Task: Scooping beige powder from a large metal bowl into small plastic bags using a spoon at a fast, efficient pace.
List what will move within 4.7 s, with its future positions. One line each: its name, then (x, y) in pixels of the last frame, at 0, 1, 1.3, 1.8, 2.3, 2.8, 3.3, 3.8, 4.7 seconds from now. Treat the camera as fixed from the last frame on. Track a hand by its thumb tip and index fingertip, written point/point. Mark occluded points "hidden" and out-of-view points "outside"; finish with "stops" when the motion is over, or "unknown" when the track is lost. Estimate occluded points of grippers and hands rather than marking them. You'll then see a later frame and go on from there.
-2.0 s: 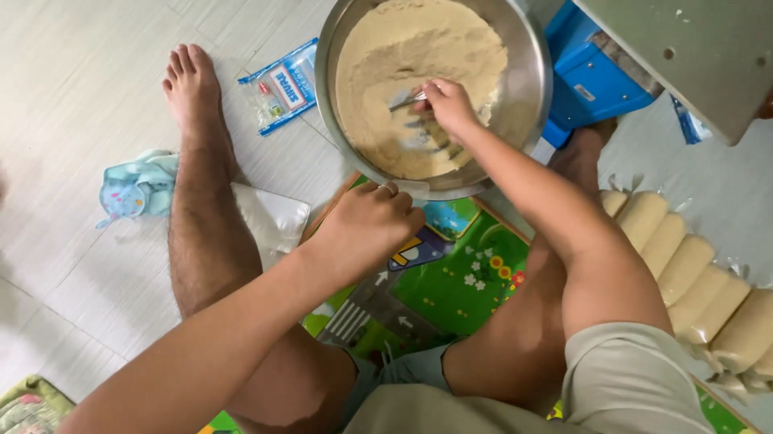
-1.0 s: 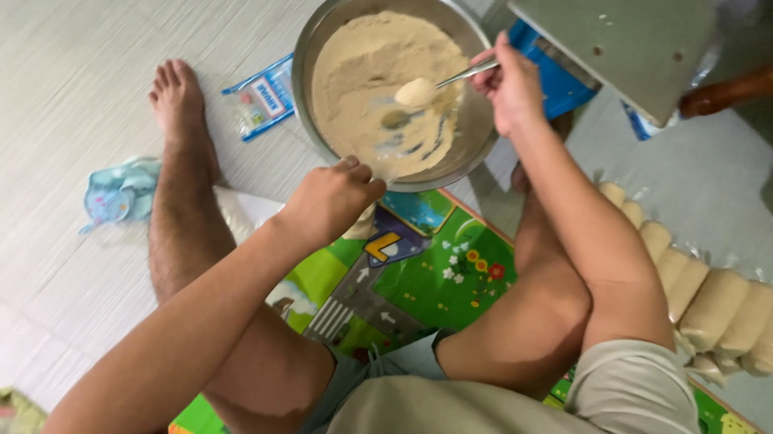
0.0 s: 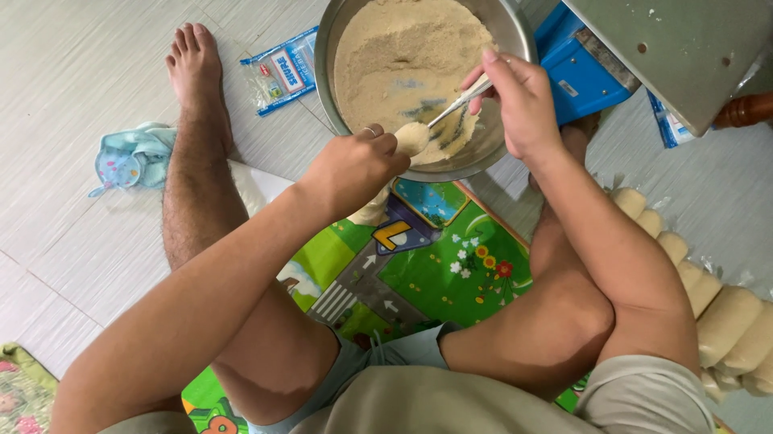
metal spoon: (444, 113) (467, 65) (427, 99) (439, 82) (473, 76) (448, 111) (408, 141) (445, 79) (420, 95)
small clear plastic bag of powder: (374, 203) (386, 195) (408, 184) (397, 193) (384, 199) (380, 199) (376, 201) (378, 201) (413, 163)
left hand: (389, 166)/(396, 160) (390, 172)/(392, 170) (399, 172)/(405, 166) (394, 169)/(397, 165) (397, 165)/(392, 162) (391, 164)/(387, 163) (396, 153)/(377, 171) (387, 171)/(390, 167) (396, 184)/(402, 173)
right hand: (488, 57)/(468, 84) (522, 34)/(500, 49) (451, 82)/(439, 84) (484, 54)/(466, 67) (537, 36)/(511, 55) (493, 58)/(476, 87) (428, 125)/(415, 139) (500, 41)/(479, 58) (458, 65)/(444, 77)

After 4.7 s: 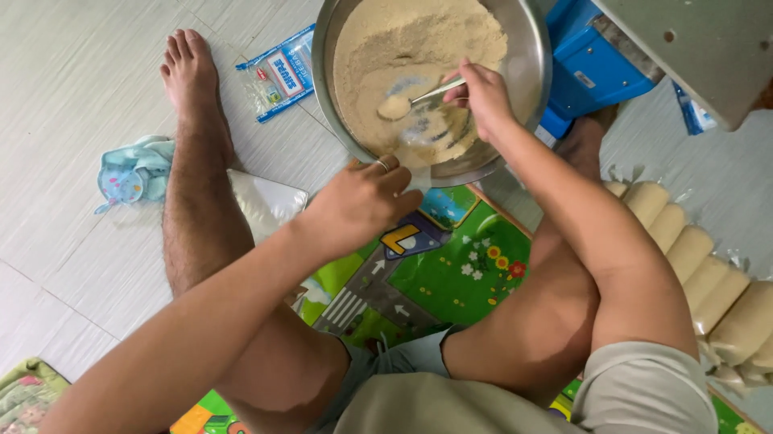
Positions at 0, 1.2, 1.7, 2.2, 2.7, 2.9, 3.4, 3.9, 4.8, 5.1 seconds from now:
metal spoon: (423, 98) (442, 142) (402, 174) (461, 83) (402, 84) (394, 87) (440, 95) (459, 132) (456, 102) (443, 92)
small clear plastic bag of powder: (415, 182) (363, 237) (360, 240) (366, 240) (402, 179) (400, 182) (404, 203) (372, 238) (367, 239) (406, 201)
left hand: (399, 204)/(404, 193) (387, 194)/(382, 196) (405, 191)/(385, 203) (389, 201)/(387, 201) (390, 223)/(388, 216) (383, 225)/(387, 216) (381, 222)/(392, 213) (383, 209)/(396, 200) (390, 199)/(381, 215) (401, 223)/(396, 236)
right hand: (462, 63)/(447, 77) (492, 85)/(471, 109) (419, 163)/(410, 171) (536, 35)/(506, 56) (426, 64)/(415, 69) (423, 66)/(411, 77) (497, 49)/(477, 71) (522, 69)/(501, 91) (534, 40)/(507, 60) (475, 59)/(465, 74)

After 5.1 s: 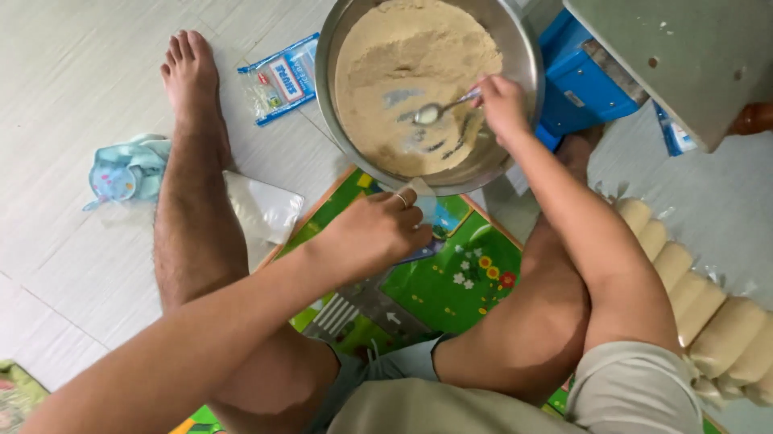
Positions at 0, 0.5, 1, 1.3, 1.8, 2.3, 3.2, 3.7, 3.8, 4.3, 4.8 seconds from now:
metal spoon: (449, 105) (411, 114) (453, 101) (471, 120) (449, 157) (413, 197) (470, 92) (404, 104) (396, 105) (441, 89) (485, 94)
small clear plastic bag of powder: (422, 203) (420, 188) (409, 193) (385, 234) (378, 238) (401, 196) (390, 198) (395, 202) (396, 199) (396, 220) (396, 239)
left hand: (415, 223)/(411, 235) (415, 212)/(411, 221) (390, 209)/(404, 207) (395, 207)/(402, 203) (398, 202)/(400, 200) (394, 214)/(391, 231) (386, 242)/(384, 239) (391, 223)/(382, 246) (390, 224)/(385, 244) (397, 234)/(404, 226) (397, 220)/(411, 210)
right hand: (482, 75)/(471, 88) (440, 95)/(426, 103) (512, 64)/(489, 84) (546, 70)/(514, 95) (495, 113)/(472, 132) (431, 196)/(416, 192) (539, 54)/(514, 68) (427, 89)/(419, 94) (422, 86)/(411, 93) (490, 61)/(474, 74) (560, 59)/(526, 77)

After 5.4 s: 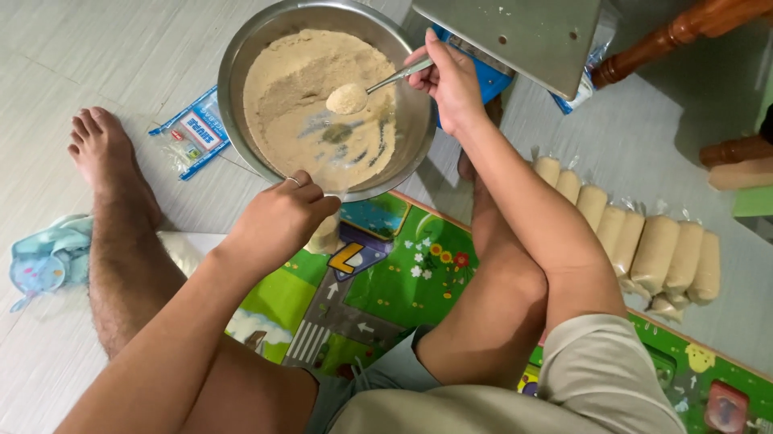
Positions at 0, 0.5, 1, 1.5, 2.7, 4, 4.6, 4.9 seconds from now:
metal spoon: (380, 84) (387, 87) (381, 88) (360, 124) (358, 85) (341, 95) (357, 124) (353, 141)
small clear plastic bag of powder: (326, 230) (334, 225) (317, 231) (308, 233) (311, 236) (306, 243) (300, 242) (299, 242)
left hand: (322, 217)/(329, 206) (319, 217)/(334, 200) (313, 213)/(323, 201) (310, 206)/(318, 197) (309, 212)/(317, 203) (307, 209)/(316, 206) (309, 204)/(309, 205) (309, 201)/(311, 202)
right hand: (435, 37)/(410, 63) (438, 42)/(418, 67) (432, 40)/(414, 64) (395, 60)/(383, 88) (407, 37)/(391, 58) (385, 51)/(369, 70) (400, 65)/(385, 91) (387, 83)/(376, 107)

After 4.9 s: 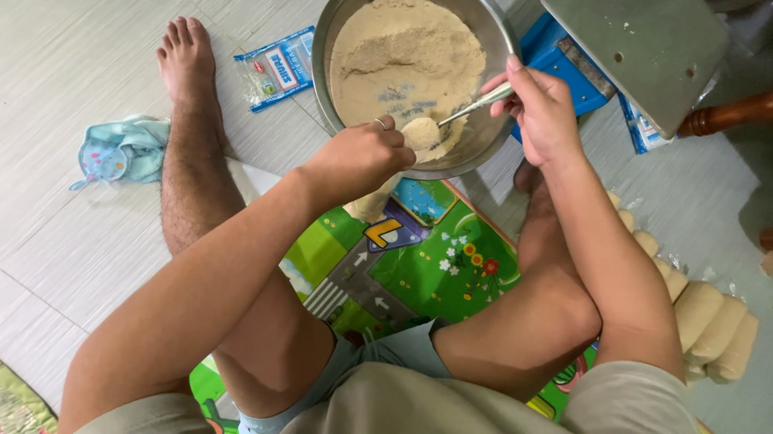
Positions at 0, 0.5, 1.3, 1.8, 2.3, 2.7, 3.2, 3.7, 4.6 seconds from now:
metal spoon: (457, 115) (419, 145) (419, 75) (407, 78) (476, 75) (483, 82) (475, 103) (457, 127) (459, 104)
small clear plastic bag of powder: (374, 198) (371, 200) (405, 152) (406, 173) (407, 195) (402, 192) (395, 190) (399, 195) (397, 188)
left hand: (396, 161)/(397, 162) (406, 156)/(392, 169) (389, 178)/(394, 173) (399, 171)/(395, 184) (418, 172)/(418, 170) (407, 171)/(417, 167) (402, 165)/(416, 159) (421, 157)/(409, 171) (400, 171)/(411, 165)
right hand: (515, 65)/(491, 87) (437, 150)/(425, 147) (448, 54)/(441, 60) (451, 54)/(436, 65) (542, 50)/(511, 64) (555, 52)/(522, 69) (542, 54)/(512, 80) (483, 94)/(465, 108) (498, 71)/(486, 84)

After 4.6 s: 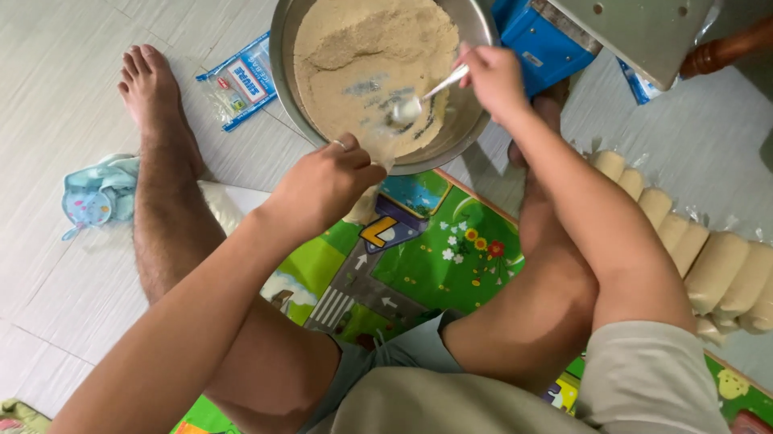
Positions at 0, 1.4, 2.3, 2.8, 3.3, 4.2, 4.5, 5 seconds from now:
metal spoon: (430, 93) (425, 71) (405, 119) (400, 103) (385, 86) (413, 74) (419, 79) (402, 118)
small clear plastic bag of powder: (366, 201) (358, 208) (354, 210) (355, 210) (376, 158) (350, 210) stops
left hand: (366, 184)/(377, 175) (358, 186)/(374, 176) (362, 182)/(371, 173) (357, 184)/(370, 173) (369, 197)/(374, 186) (351, 180)/(362, 176) stops
right hand: (464, 51)/(454, 67) (482, 23)/(463, 44) (435, 62)/(425, 86) (453, 48)/(438, 63) (411, 65)/(405, 81) (464, 29)/(449, 47) (483, 19)/(461, 46) (438, 51)/(428, 80)

